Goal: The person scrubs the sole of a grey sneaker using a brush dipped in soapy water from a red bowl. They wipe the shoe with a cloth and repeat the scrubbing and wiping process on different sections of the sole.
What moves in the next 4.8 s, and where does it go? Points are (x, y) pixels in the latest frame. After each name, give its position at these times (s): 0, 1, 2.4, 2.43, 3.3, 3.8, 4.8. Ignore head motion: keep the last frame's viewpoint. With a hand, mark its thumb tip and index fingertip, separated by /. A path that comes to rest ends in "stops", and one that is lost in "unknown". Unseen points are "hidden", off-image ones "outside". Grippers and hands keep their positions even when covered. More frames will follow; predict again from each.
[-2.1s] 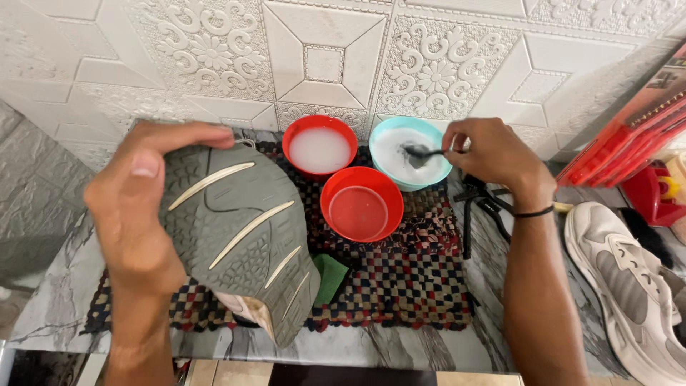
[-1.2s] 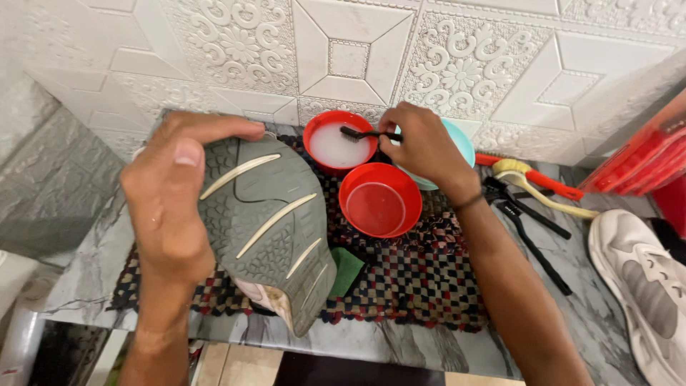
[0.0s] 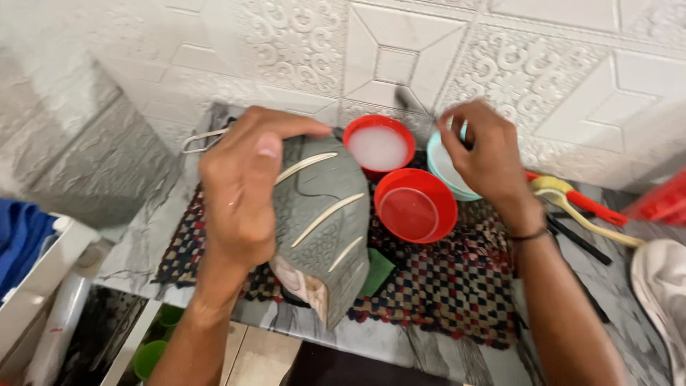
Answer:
sneaker with grey sole: (316, 220) (324, 207) (301, 217) (301, 218) (300, 210) (302, 219) (304, 212)
small black brush: (437, 120) (457, 206) (470, 178) (464, 184) (389, 177) (374, 201) (361, 231)
left hand: (272, 143)/(325, 135) (272, 140)/(321, 136) (258, 163)/(302, 138) (259, 163)/(302, 145) (261, 164)/(295, 133) (269, 159)/(299, 134) (260, 171)/(297, 147)
right hand: (442, 135)/(443, 132) (463, 214)/(458, 211) (471, 166)/(481, 191) (461, 171)/(474, 195) (389, 179)/(415, 203) (377, 186)/(393, 213) (365, 218)/(383, 221)

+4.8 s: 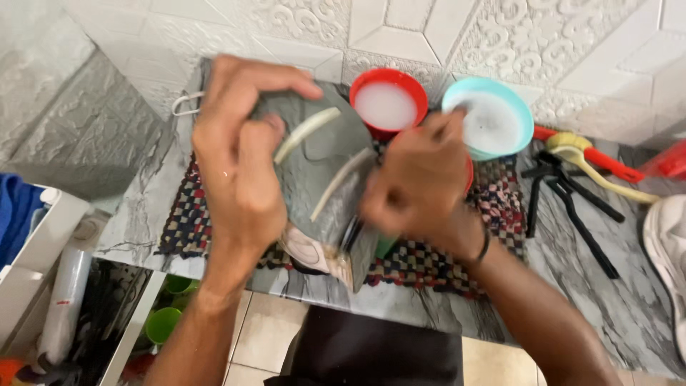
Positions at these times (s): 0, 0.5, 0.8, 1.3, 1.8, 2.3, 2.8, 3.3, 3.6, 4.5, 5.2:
sneaker with grey sole: (324, 182) (320, 189) (321, 190) (325, 193) (318, 184) (311, 199) (314, 198) (316, 196) (315, 187) (326, 193) (315, 193)
small black brush: (375, 202) (370, 231) (377, 219) (399, 214) (356, 236) (429, 152) (397, 166) (380, 180) (347, 241) (395, 172) (395, 183)
left hand: (273, 136)/(312, 108) (273, 143)/(313, 118) (265, 145)/(310, 122) (273, 136)/(319, 113) (266, 141)/(313, 111) (245, 169)/(300, 134) (239, 155)/(298, 135) (248, 155)/(305, 134) (265, 140)/(316, 121) (257, 148)/(317, 138) (228, 154)/(285, 141)
right hand: (379, 188)/(399, 191) (372, 216)/(400, 227) (384, 199)/(399, 214) (404, 184)/(436, 210) (368, 192)/(386, 227) (430, 124)/(445, 163) (392, 162)/(408, 181) (381, 179)/(417, 148) (333, 207)/(367, 230) (403, 144)/(439, 153) (394, 213)/(429, 163)

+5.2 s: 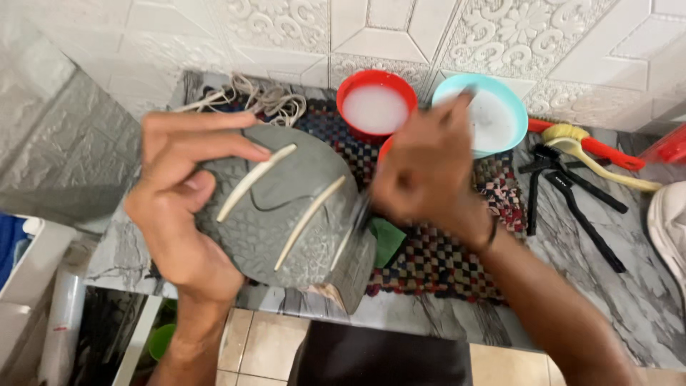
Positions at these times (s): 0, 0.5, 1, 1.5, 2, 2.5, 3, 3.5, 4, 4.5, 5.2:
sneaker with grey sole: (295, 212) (303, 214) (297, 207) (299, 208) (301, 211) (296, 209) (280, 214) (262, 233) (154, 245) (146, 231) (157, 215)
small black brush: (386, 188) (395, 179) (377, 191) (383, 180) (374, 207) (366, 227) (495, 234) (505, 247) stops
dark grey and green cloth: (387, 241) (387, 241) (387, 241) (387, 241) (387, 241) (387, 241) (387, 241) (387, 241) (293, 233) (286, 220) (289, 209)
left hand: (192, 182)/(259, 158) (201, 174)/(273, 162) (212, 172)/(283, 156) (217, 177)/(282, 154) (214, 168)/(280, 151) (216, 170)/(282, 155) (180, 189)/(239, 154) (147, 222)/(176, 149) (31, 239)/(61, 169) (61, 225)/(84, 160) (64, 202)/(90, 143)
right hand: (386, 220)/(419, 166) (386, 171)/(421, 156) (365, 184)/(393, 205) (371, 155)/(417, 164) (358, 219)/(381, 193) (358, 198)/(396, 224) (479, 228)/(507, 246) (395, 282)/(399, 228) (315, 273)/(303, 265) (283, 278)/(256, 274) (268, 242)/(240, 232)

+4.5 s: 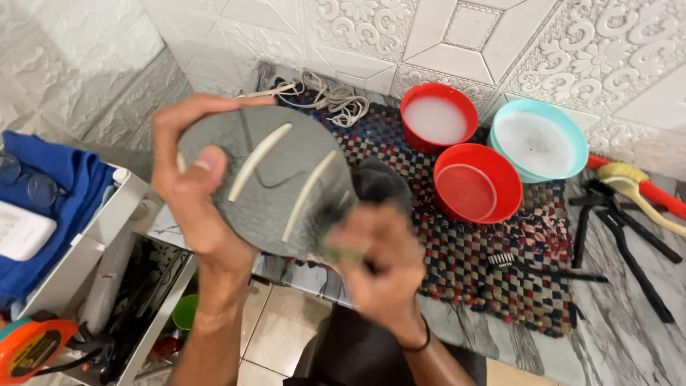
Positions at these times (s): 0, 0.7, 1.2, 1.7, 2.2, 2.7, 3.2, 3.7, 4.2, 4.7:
sneaker with grey sole: (273, 184) (277, 174) (288, 167) (277, 170) (272, 176) (287, 179) (261, 195) (244, 246) (359, 240) (396, 223)
dark grey and green cloth: (362, 204) (368, 194) (358, 214) (364, 202) (368, 201) (402, 205) (390, 202) (377, 216) stops
left hand: (223, 164)/(236, 117) (222, 148)/(237, 106) (231, 134)/(248, 96) (222, 134)/(233, 99) (215, 146)/(232, 109) (266, 156)/(286, 113) (149, 178)/(180, 130) (129, 339)/(107, 333) (301, 384)/(300, 326) (339, 239)/(358, 230)
right hand: (345, 259)/(326, 249) (338, 223)/(320, 208) (329, 296)/(300, 274) (341, 264)/(322, 229) (331, 253)/(318, 209) (327, 200)/(307, 126) (379, 240)/(368, 211) (398, 300)/(367, 236) (391, 327)/(407, 217) (377, 329)/(457, 240)

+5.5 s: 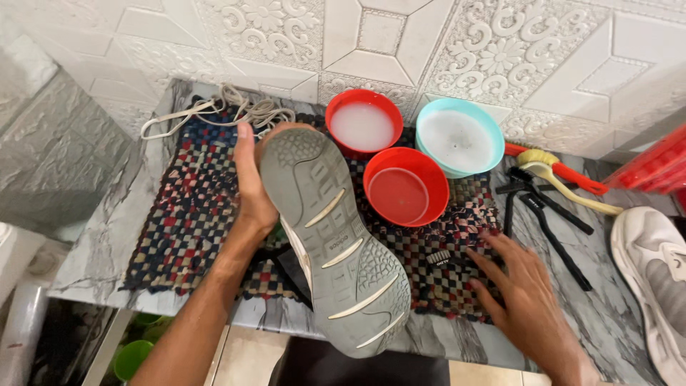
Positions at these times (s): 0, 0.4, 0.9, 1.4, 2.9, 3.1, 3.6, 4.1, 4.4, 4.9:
sneaker with grey sole: (332, 241) (343, 233) (337, 229) (341, 232) (349, 241) (333, 256) (339, 277) (341, 271) (337, 266) (337, 274)
small black brush: (480, 254) (549, 183) (491, 137) (503, 132) (442, 174) (437, 192) (443, 196) (382, 261) (398, 221) (385, 245)
left hand: (238, 132)/(315, 145) (276, 106)/(336, 137) (258, 124)/(334, 147) (269, 126)/(342, 151) (310, 162)/(336, 137) (278, 201)/(290, 164) (252, 252)/(264, 204) (252, 255)/(272, 204) (254, 256)/(270, 211) (254, 259)/(275, 217)
right hand: (476, 291)/(473, 257) (548, 202)/(548, 181) (497, 147)/(491, 142) (508, 145)/(508, 140) (450, 181)/(447, 174) (442, 192)/(436, 186) (460, 194)/(445, 204) (372, 229)/(400, 248) (381, 228)/(396, 230) (379, 224)/(395, 244)

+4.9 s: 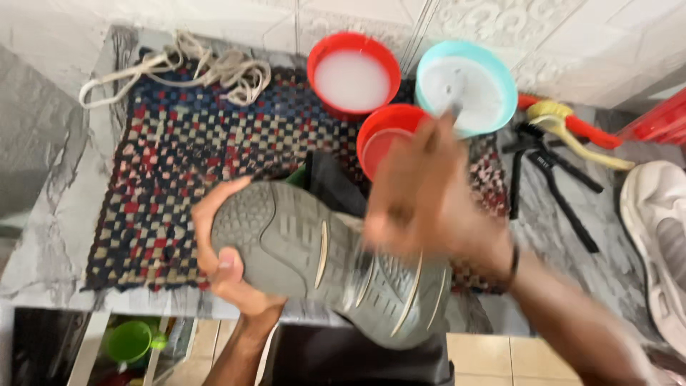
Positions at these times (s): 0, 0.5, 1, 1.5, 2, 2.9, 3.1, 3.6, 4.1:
sneaker with grey sole: (332, 263) (335, 265) (342, 266) (346, 267) (351, 267) (343, 264) (346, 266) (348, 270) (346, 262)
small black brush: (388, 223) (383, 258) (386, 257) (394, 225) (408, 205) (411, 237) (433, 179) (400, 226) (405, 208)
left hand: (228, 255)/(252, 196) (227, 265)/(252, 193) (236, 266)/(257, 195) (231, 271)/(259, 197) (237, 264)/(266, 196) (240, 255)/(268, 190) stops
right hand: (380, 199)/(400, 223) (380, 239)/(435, 159) (376, 221)/(409, 247) (392, 226)/(412, 246) (410, 222)/(457, 155) (409, 206)/(425, 238) (414, 177)/(436, 203) (392, 204)/(417, 227) (383, 218)/(396, 229)

